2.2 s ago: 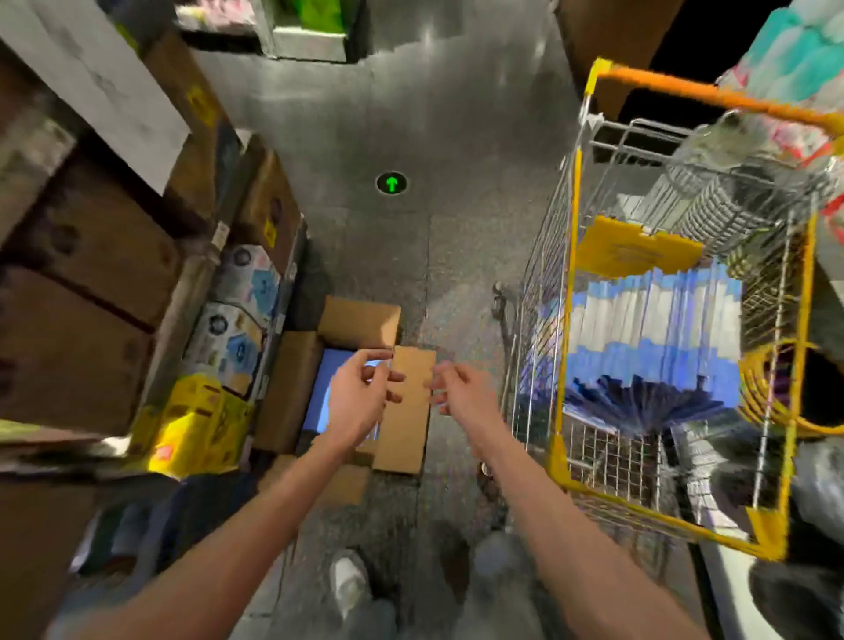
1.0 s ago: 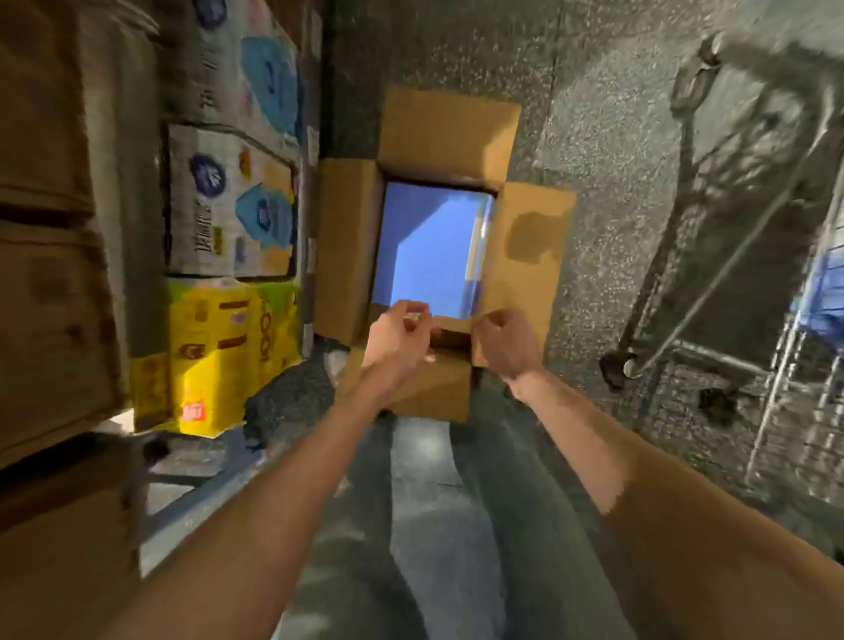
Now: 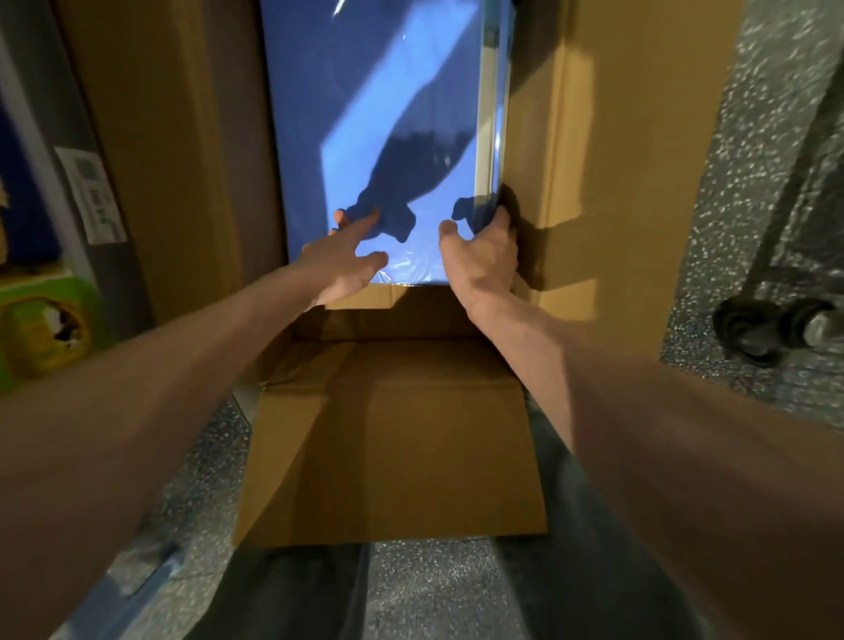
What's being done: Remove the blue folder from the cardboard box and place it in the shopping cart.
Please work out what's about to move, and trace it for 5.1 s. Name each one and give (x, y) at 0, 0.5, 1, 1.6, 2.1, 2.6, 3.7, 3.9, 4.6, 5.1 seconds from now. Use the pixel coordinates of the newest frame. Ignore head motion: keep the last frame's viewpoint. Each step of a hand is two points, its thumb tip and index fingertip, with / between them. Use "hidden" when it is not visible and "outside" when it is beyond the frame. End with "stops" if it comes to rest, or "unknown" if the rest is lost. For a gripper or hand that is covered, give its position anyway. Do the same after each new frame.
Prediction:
bunch of blue folders: (389, 132) (385, 119) (291, 55) (227, 102) hidden hidden hidden hidden hidden hidden
left hand: (382, 253)/(376, 207) (373, 162)/(364, 180) (378, 86)/(292, 15) (265, 105)/(215, 65) unknown
right hand: (449, 221)/(500, 206) (434, 206)/(459, 213) (328, 227)/(349, 216) (432, 280)/(415, 292) unknown

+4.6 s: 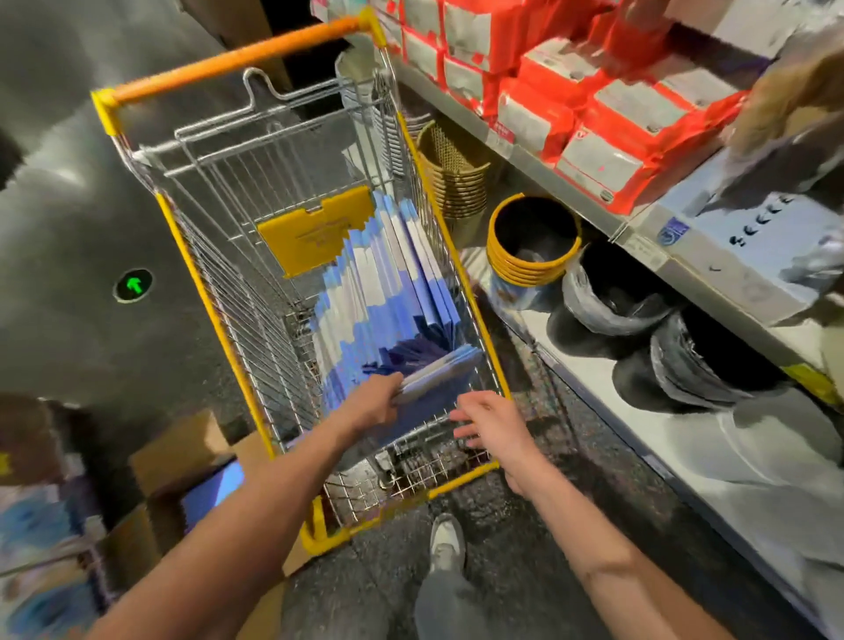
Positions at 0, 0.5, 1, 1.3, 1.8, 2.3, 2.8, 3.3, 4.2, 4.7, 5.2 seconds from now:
bunch of blue folders: (409, 402) (396, 393) (406, 386) stops
bunch of blue folders: (214, 494) (214, 494) (214, 494) (214, 494) (214, 494) (214, 494) (214, 494) (214, 494) (204, 528) (177, 538) (62, 557)
left hand: (391, 407)/(392, 399) (383, 381)/(385, 368) (256, 422)/(269, 415) (44, 633)/(64, 613) outside outside/(76, 634) (181, 577)/(189, 570) (231, 568)/(224, 551) (219, 568)/(218, 557) (201, 563)/(206, 560) (130, 516)/(122, 536)
right hand: (463, 399)/(456, 402) (439, 391)/(433, 393) (308, 427)/(303, 436) (109, 582)/(112, 586) outside (98, 615)/(111, 617) (203, 558)/(220, 555) (243, 540)/(273, 519) (248, 520)/(272, 517) (221, 548)/(230, 539) (125, 586)/(125, 578)

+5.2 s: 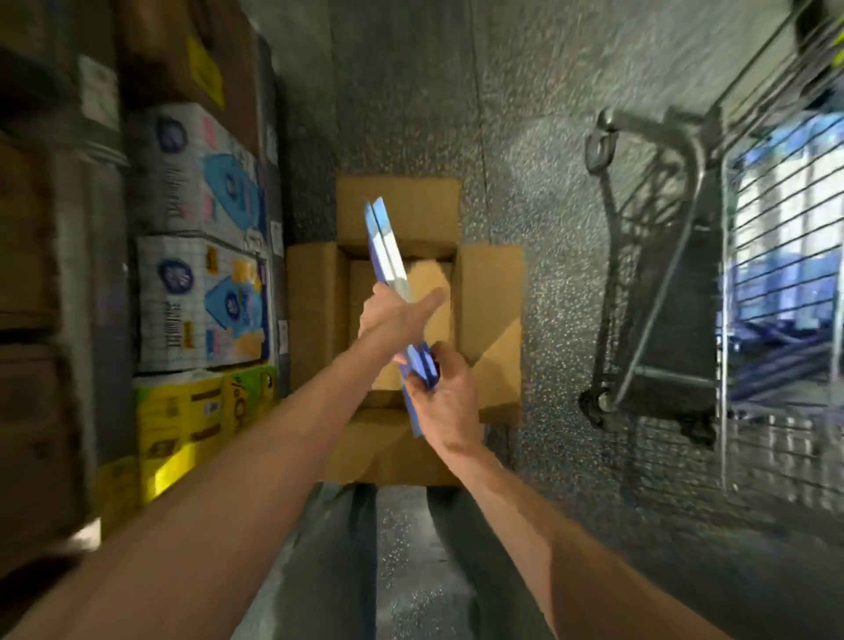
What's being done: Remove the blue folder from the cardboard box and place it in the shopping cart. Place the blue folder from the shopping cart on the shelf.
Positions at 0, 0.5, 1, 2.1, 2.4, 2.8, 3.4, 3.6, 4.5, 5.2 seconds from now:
bunch of blue folders: (400, 303) (463, 393) hidden hidden hidden hidden outside outside outside outside
wire shopping cart with yellow trim: (765, 277) (765, 277) (765, 277) (765, 277) (765, 277) (765, 277) (765, 277) (765, 277) outside outside
left hand: (442, 285)/(397, 297) (443, 343)/(408, 326) unknown
right hand: (413, 377)/(417, 366) (551, 449)/(523, 435) unknown

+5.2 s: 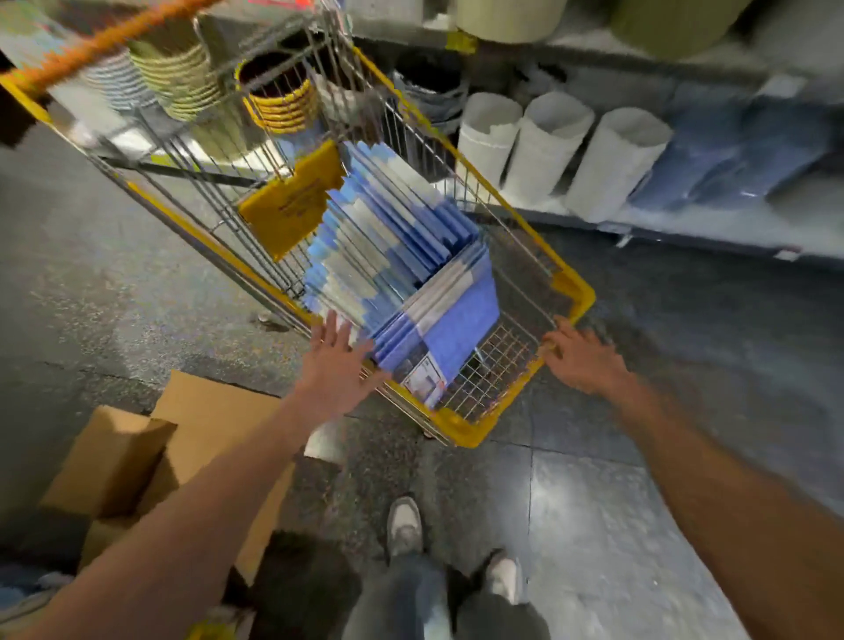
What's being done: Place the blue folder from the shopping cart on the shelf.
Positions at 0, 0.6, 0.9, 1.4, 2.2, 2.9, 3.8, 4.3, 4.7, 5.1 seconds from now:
bunch of blue folders: (446, 325) (446, 325) (446, 325) (446, 325) (446, 325) (446, 325) (446, 325) (446, 325) outside outside
wire shopping cart with yellow trim: (350, 231) (590, 358) (762, 458) outside outside outside outside stops
left hand: (390, 368)/(370, 340) (623, 566)/(583, 504) outside/(733, 596) outside outside outside outside outside outside outside
right hand: (540, 346)/(542, 339) outside/(785, 617) outside outside outside outside outside outside outside outside

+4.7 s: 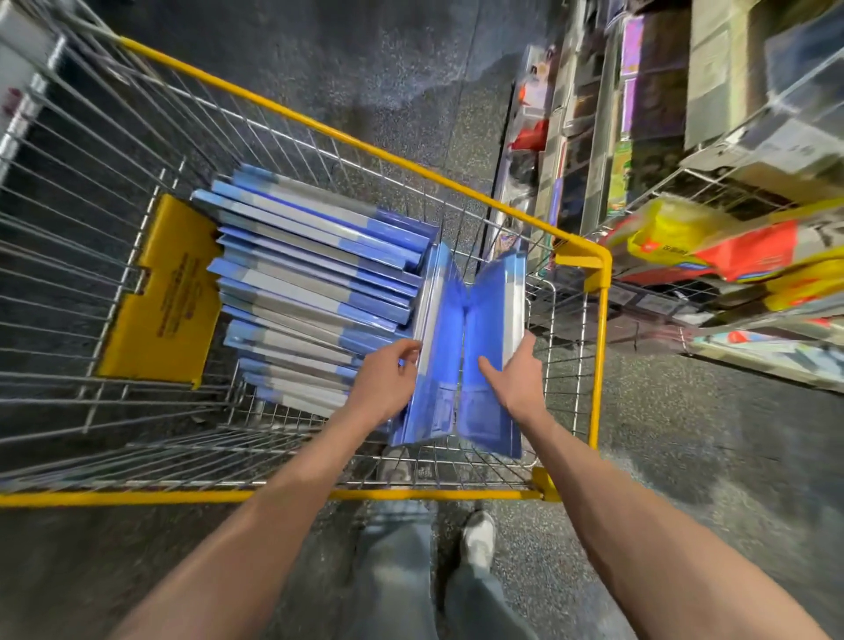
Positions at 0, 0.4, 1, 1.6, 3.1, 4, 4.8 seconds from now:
bunch of blue folders: (493, 354) (491, 348) (698, 357) outside hidden hidden hidden
left hand: (410, 360)/(419, 341) (492, 292)/(463, 263) outside unknown
right hand: (487, 361)/(515, 347) (510, 348)/(518, 333) outside unknown

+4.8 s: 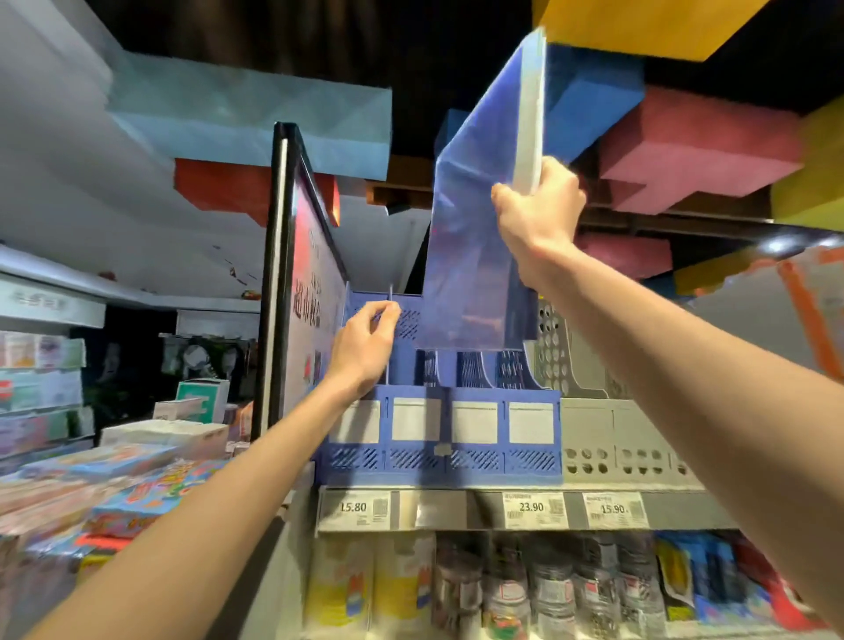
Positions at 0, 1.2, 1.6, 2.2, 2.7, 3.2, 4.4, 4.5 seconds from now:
bunch of blue folders: (484, 218) (437, 286) (424, 304) (413, 319) (394, 317) (417, 323) hidden hidden
left hand: (398, 304)/(402, 311) (449, 379)/(421, 333) (436, 371)/(417, 334) (425, 357)/(402, 330) (395, 351)/(388, 322) (393, 364)/(394, 346) unknown
right hand: (505, 188)/(513, 184) (431, 274)/(443, 273) (415, 305)/(424, 307) (422, 319)/(406, 334) (411, 322)/(391, 340) (446, 350)/(435, 360) unknown

